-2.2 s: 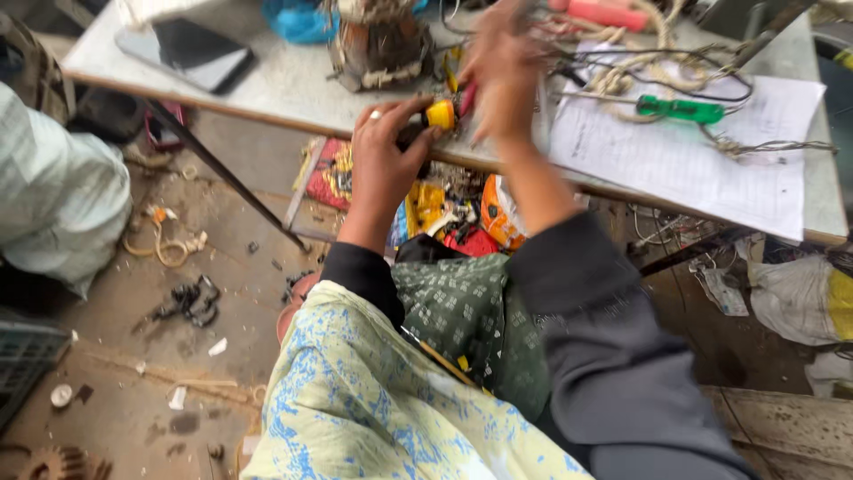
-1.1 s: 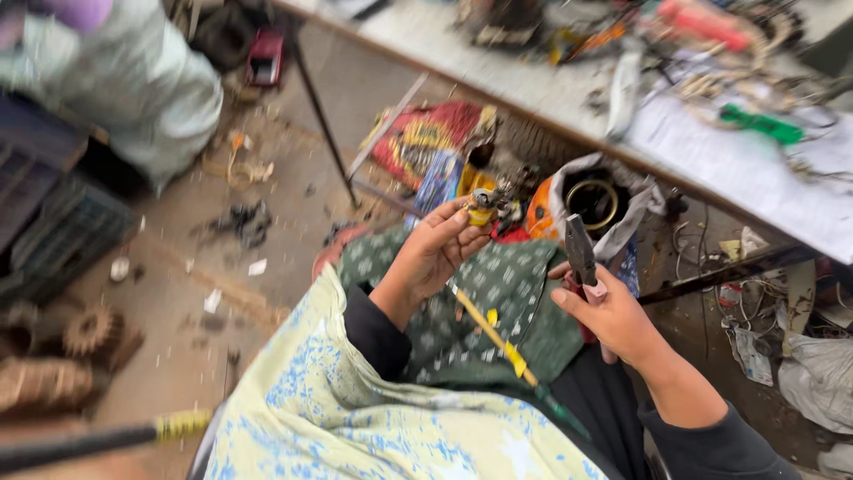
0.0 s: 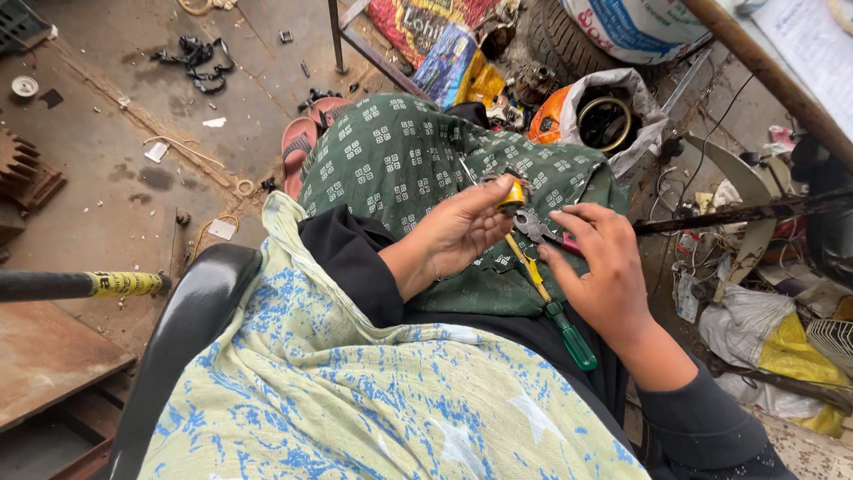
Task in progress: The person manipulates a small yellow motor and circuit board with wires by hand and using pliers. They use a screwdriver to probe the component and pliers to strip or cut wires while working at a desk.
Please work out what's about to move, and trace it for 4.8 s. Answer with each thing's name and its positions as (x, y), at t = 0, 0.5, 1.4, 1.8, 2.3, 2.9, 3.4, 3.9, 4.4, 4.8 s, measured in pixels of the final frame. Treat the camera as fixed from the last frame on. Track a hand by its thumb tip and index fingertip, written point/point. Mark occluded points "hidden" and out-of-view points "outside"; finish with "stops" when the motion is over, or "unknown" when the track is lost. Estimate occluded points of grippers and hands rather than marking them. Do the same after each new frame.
small yellow motor coil with circuit board: (510, 193) (525, 204) (529, 202) (521, 196) (513, 194) (526, 223) (521, 236) (521, 234) (508, 205) (506, 204)
pliers with red and pink handles: (549, 239) (549, 239) (549, 239) (564, 246) (605, 256) (565, 275) (564, 271) (566, 275) (566, 259) (566, 266)
left hand: (500, 180)/(509, 192) (517, 197)/(527, 204) (512, 190)/(530, 197) (513, 200)/(532, 187) (508, 204)/(525, 180) (521, 248)/(523, 208) (523, 263)/(513, 226) (526, 263)/(519, 223) (509, 225)/(515, 191) (504, 212)/(512, 185)
right hand: (544, 251)/(557, 218) (534, 225)/(545, 199) (561, 221)/(567, 207) (586, 265)/(584, 236) (618, 274)/(630, 250) (550, 300)/(586, 260) (523, 332)/(572, 237) (549, 301)/(569, 259) (566, 302)/(572, 247) (561, 308)/(576, 249)

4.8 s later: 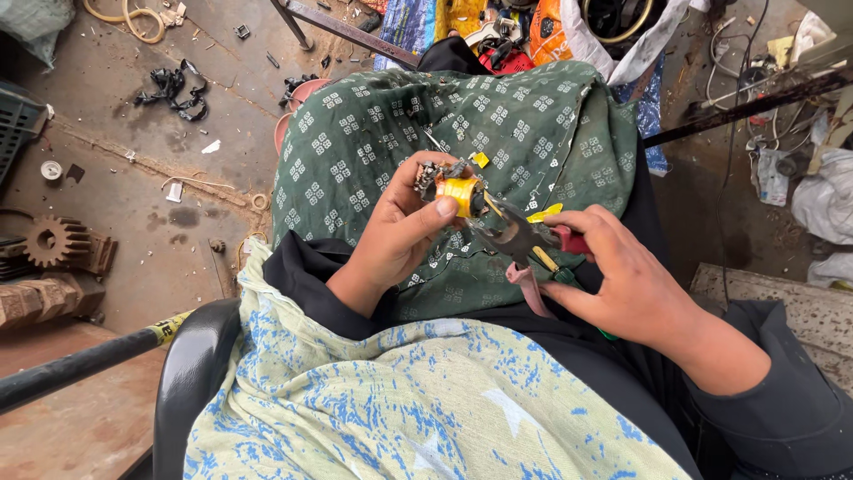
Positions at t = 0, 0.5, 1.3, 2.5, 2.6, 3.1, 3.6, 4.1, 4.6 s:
small yellow motor coil with circuit board: (452, 192) (441, 193) (480, 215) (502, 233) (500, 231) (517, 220) (506, 225) stops
left hand: (449, 205)/(456, 166) (446, 192)/(439, 171) (466, 206)/(492, 196) (511, 258)/(504, 193) (513, 260)/(505, 194) (502, 236)/(516, 197) (510, 250)/(508, 201) stops
right hand: (547, 286)/(548, 218) (527, 312)/(533, 229) (523, 272)/(533, 218) (515, 261)/(514, 210) (520, 249)/(516, 215) (553, 220)/(545, 202) (527, 256)/(523, 204) (555, 216)/(545, 207) (534, 234)/(529, 218)

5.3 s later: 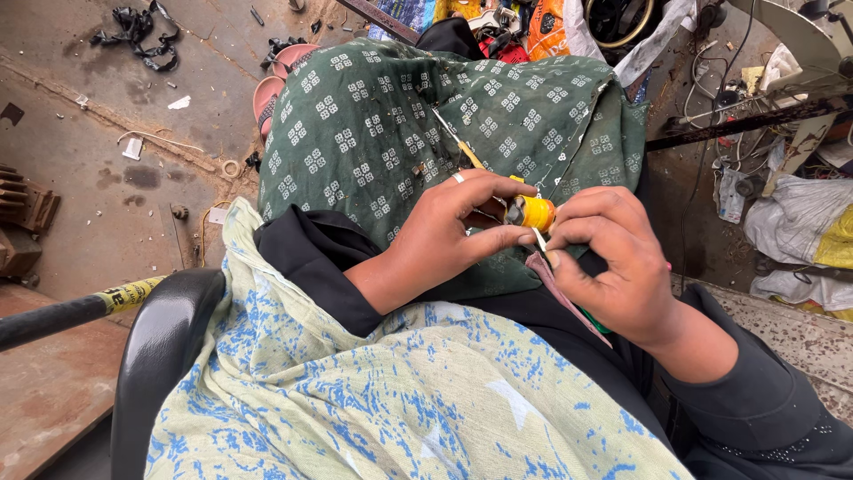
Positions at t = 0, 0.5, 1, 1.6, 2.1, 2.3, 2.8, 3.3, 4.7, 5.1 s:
small yellow motor coil with circuit board: (533, 213) (533, 216) (528, 223) (536, 237) (535, 238) (534, 224) (528, 224) (492, 198) (501, 225) (503, 234)
left hand: (524, 238)/(531, 192) (519, 242)/(535, 191) (520, 244)/(536, 197) (525, 257)/(545, 214) (524, 258)/(547, 215) (526, 247)/(545, 202) (519, 231)/(544, 193) (486, 179)/(522, 177) (498, 195)/(541, 196) (489, 177)/(537, 217)
right hand: (558, 252)/(560, 242) (597, 222)/(601, 217) (554, 235)/(557, 213) (563, 235)/(563, 215) (557, 229)/(562, 217) (564, 231)/(561, 212) (563, 224)/(562, 220) (573, 227)/(571, 225) (535, 250)/(544, 209) (524, 251)/(525, 213)

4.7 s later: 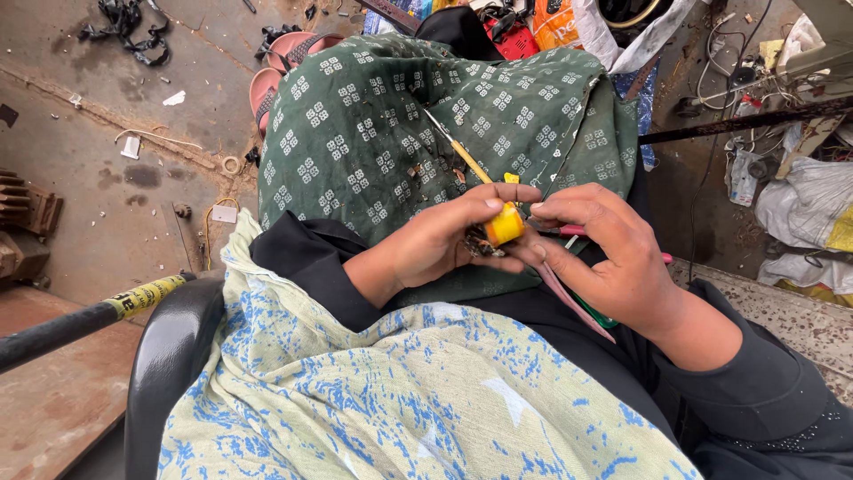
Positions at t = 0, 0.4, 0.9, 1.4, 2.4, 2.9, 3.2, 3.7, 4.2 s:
small yellow motor coil with circuit board: (498, 227) (500, 236) (533, 220) (534, 216) (527, 212) (526, 219) (520, 205) stops
left hand: (493, 197)/(540, 195) (485, 177)/(536, 216) (501, 222)/(535, 177) (509, 214)/(519, 195) (516, 232)/(519, 186) (516, 239)/(521, 194) (515, 225)/(511, 180) stops
right hand: (533, 252)/(541, 211) (522, 254)/(521, 216) (550, 243)/(548, 204) (554, 229)/(547, 199) (546, 229)/(540, 200) (543, 222)/(537, 204) (552, 216)/(548, 194) (547, 216)/(543, 201) (542, 213)/(546, 202)

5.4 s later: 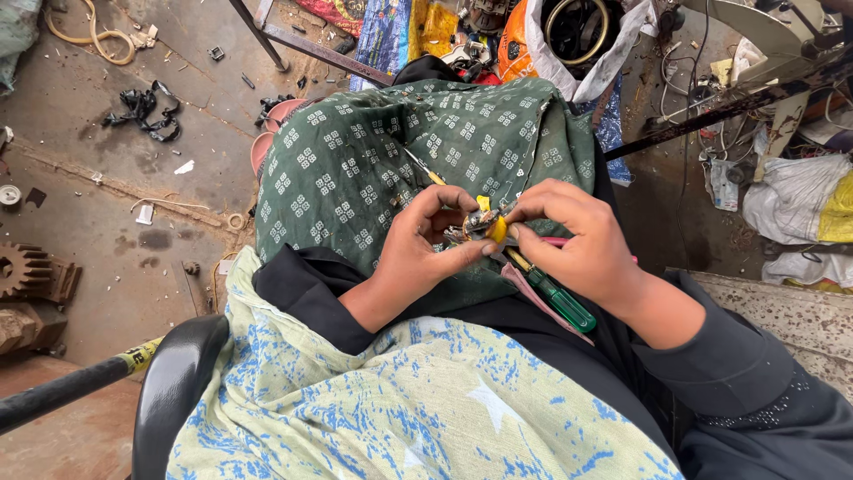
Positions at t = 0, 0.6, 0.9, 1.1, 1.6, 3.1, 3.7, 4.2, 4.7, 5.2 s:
small yellow motor coil with circuit board: (485, 227) (491, 223) (495, 225) (497, 227) (498, 227) (496, 229) (502, 233) (501, 235) (496, 227) (500, 240)
left hand: (485, 249)/(472, 207) (486, 245)/(485, 202) (491, 248)/(489, 204) (492, 249)/(491, 204) (492, 250)/(492, 205) (491, 252)/(482, 206) (497, 258)/(502, 210) (497, 260)/(500, 214) (492, 253)/(487, 202) (503, 265)/(494, 217)
right hand: (517, 233)/(518, 216) (514, 237)/(508, 212) (522, 233)/(511, 213) (516, 246)/(511, 216) (521, 237)/(516, 222) (526, 239)/(524, 215) (532, 247)/(522, 230) (525, 247)/(521, 232) (531, 236)/(525, 217) (521, 238)/(534, 226)

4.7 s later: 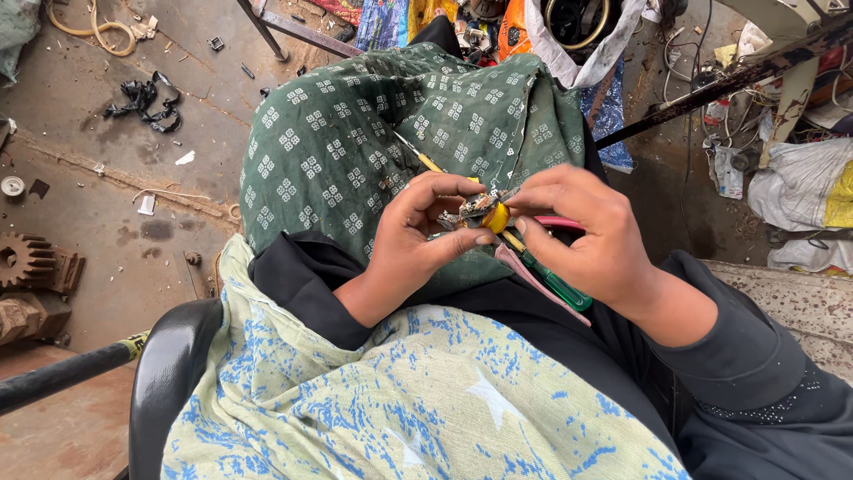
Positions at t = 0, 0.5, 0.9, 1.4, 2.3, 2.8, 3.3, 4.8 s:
small yellow motor coil with circuit board: (488, 213) (492, 226) (497, 225) (497, 218) (489, 217) (487, 253) (492, 249) (505, 237)
left hand: (485, 240)/(479, 188) (496, 252)/(486, 203) (490, 249)/(484, 199) (487, 238)/(492, 192) (475, 221)/(490, 194) (484, 227)/(512, 221) (482, 222)/(506, 228) (490, 251)/(487, 221)
right hand: (523, 221)/(517, 202) (514, 224)/(526, 211) (527, 221)/(527, 207) (522, 237)/(517, 211) (522, 241)/(524, 224) (498, 278)/(500, 257) (497, 275)/(498, 265) (507, 266)/(524, 258)

